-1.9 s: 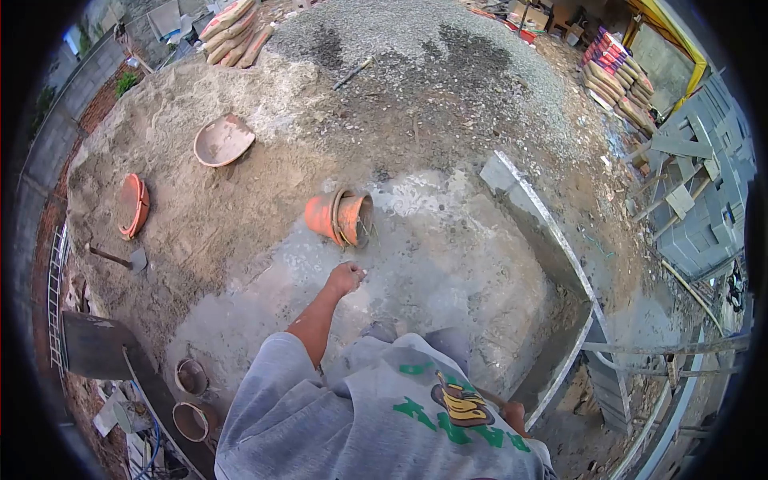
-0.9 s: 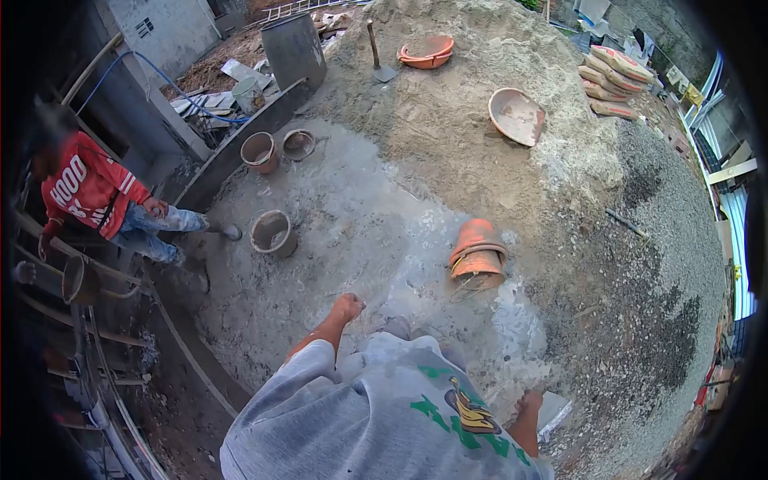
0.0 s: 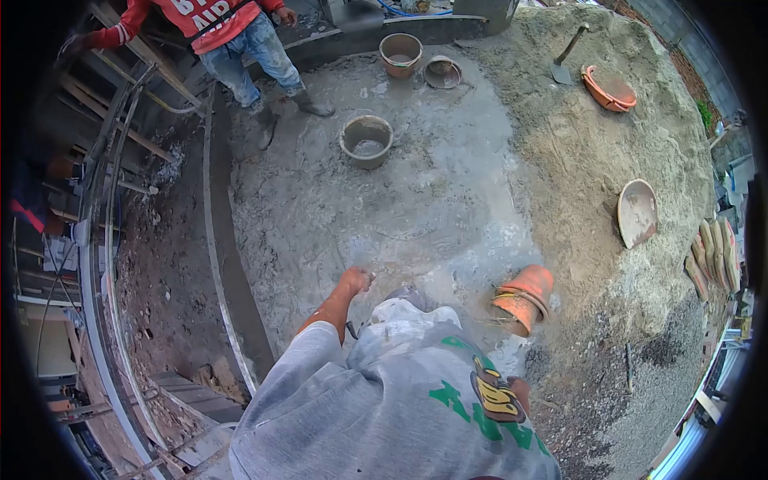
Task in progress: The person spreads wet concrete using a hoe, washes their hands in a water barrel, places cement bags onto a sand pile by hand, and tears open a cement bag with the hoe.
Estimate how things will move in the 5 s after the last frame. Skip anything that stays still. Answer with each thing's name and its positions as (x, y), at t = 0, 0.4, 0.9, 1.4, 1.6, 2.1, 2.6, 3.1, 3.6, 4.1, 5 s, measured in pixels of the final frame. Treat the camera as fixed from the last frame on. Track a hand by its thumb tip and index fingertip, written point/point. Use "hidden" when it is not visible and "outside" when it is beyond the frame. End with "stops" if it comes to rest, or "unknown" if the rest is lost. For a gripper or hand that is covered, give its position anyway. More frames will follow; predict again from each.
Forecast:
left hand: (374, 277)/(370, 280) (347, 265)/(344, 268) unknown
right hand: (511, 378)/(507, 377) (534, 305)/(530, 304) unknown

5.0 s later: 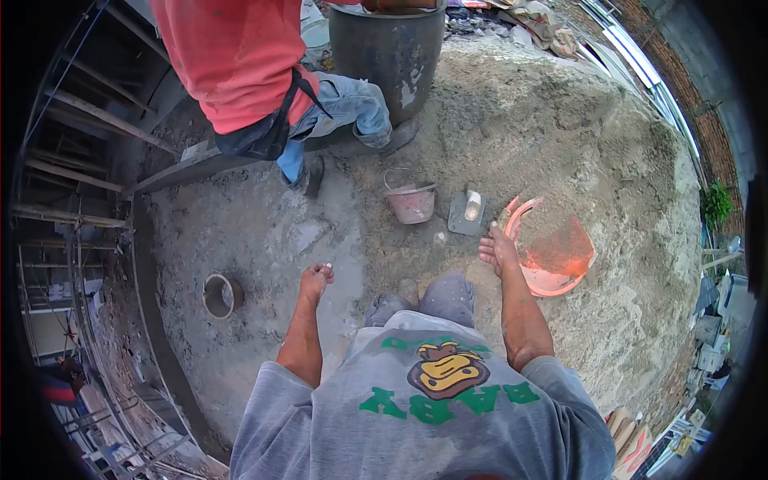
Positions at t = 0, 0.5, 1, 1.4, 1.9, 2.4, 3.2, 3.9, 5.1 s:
hoe with wooden handle: (469, 210) (469, 209) (465, 213) (450, 235) hidden hidden (256, 385) (265, 467) hidden
left hand: (329, 267)/(329, 270) (351, 379)/(354, 382) (397, 417)/(400, 417) (397, 430)/(398, 429) (405, 454)/(408, 452) (370, 451)/(373, 449) (327, 473)/(330, 471) outside/(310, 478) (239, 384)/(239, 378)
right hand: (493, 226)/(488, 235) (466, 201)/(466, 204) (487, 230)/(487, 230) (469, 235)/(473, 236) (424, 281)/(425, 278) (327, 344)/(329, 339) (242, 419)/(239, 413) outside/(248, 479) (296, 479)/(301, 478)

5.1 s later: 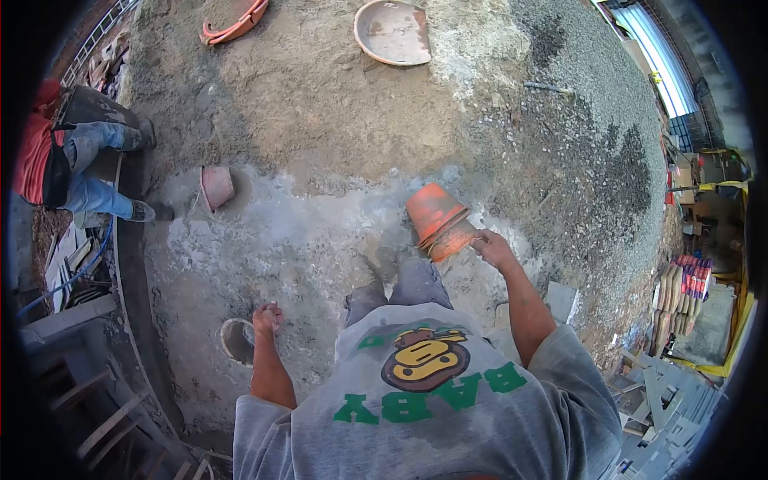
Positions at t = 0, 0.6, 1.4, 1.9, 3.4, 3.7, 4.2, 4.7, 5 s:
left hand: (276, 301)/(274, 303) (254, 289)/(257, 293) (261, 291)/(264, 295) (252, 221)/(257, 228) (54, 112)/(53, 118) (65, 127)/(65, 131) (73, 134)/(76, 136) (70, 123)/(73, 129) (68, 115)/(74, 111)
right hand: (476, 244)/(480, 238) (511, 200)/(511, 200) (439, 150)/(442, 153) (377, 74)/(379, 77) (63, 94)/(64, 93) (69, 112)/(69, 109) (83, 117)/(86, 117) (76, 117)/(79, 116) (70, 114)/(73, 115)

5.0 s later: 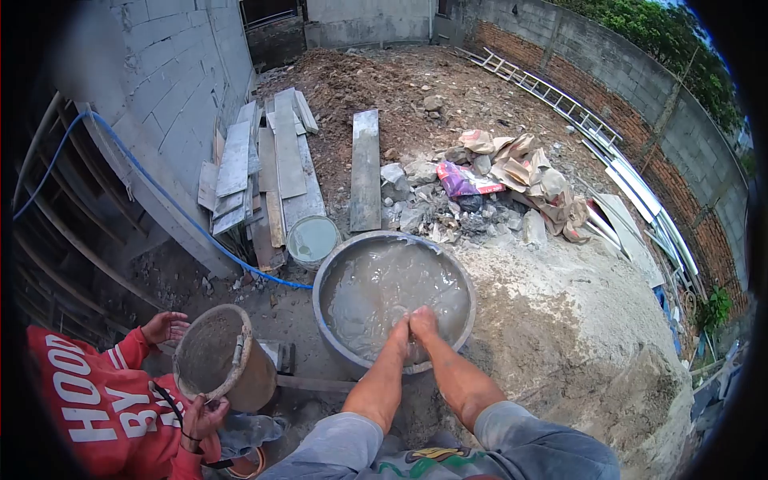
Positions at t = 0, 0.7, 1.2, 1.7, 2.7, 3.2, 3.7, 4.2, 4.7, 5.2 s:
left hand: (414, 315)/(420, 325) (394, 323)/(388, 331) (391, 302)/(392, 304) (362, 351)/(372, 358) outside outside outside outside outside outside
right hand: (415, 319)/(413, 324) (412, 315)/(409, 319) (418, 318)/(424, 322) (391, 354)/(390, 350) unknown

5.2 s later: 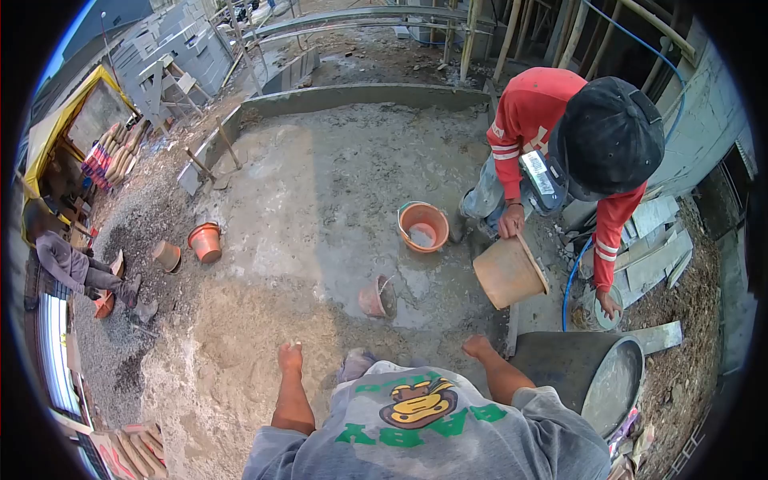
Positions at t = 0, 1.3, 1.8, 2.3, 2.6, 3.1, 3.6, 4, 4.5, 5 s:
left hand: (299, 345)/(288, 347) (244, 343)/(244, 346) (241, 356)/(244, 361) (278, 392)/(285, 399) (292, 410)/(295, 411) (163, 298)/(157, 293) (262, 358)/(256, 359) (295, 444)/(292, 457) (299, 409)/(307, 411) (246, 378)/(251, 381)
right hand: (467, 349)/(469, 354) (412, 362)/(418, 367) (392, 339)/(396, 343) (403, 316)/(406, 321) (420, 322)/(423, 326) (408, 301)/(411, 304) (454, 330)/(456, 334) (430, 291)/(435, 294) (330, 283)/(336, 284) (369, 287)/(375, 289)

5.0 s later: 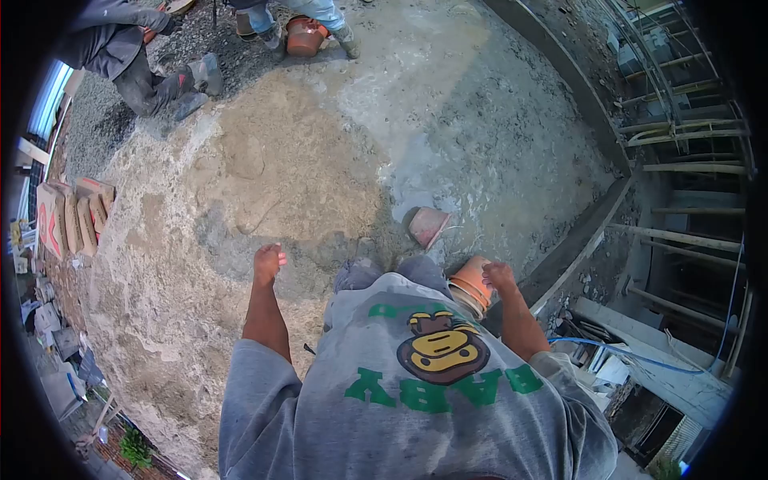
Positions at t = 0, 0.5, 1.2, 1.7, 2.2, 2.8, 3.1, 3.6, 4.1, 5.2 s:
stack of orange and tan buckets: (473, 286) (473, 286) (473, 286) (478, 285) (497, 285) (542, 282) (539, 227) (412, 53) outside outside
left hand: (279, 244)/(279, 247) (287, 252)/(289, 255) (353, 192)/(350, 195) (443, 218)/(435, 214) (470, 238)/(459, 232) (439, 201)/(431, 201) (370, 224)/(368, 229) (345, 117)/(340, 120) (400, 221)/(401, 225) (444, 211)/(447, 211)
right hand: (484, 267)/(484, 271) (469, 248)/(469, 251) (480, 313)/(476, 319) (487, 299)/(473, 316) (506, 293)/(510, 307) (554, 282)/(573, 276) (549, 226)/(566, 209) (431, 31)/(423, 9) (406, 34)/(399, 28) (389, 72)/(388, 71)

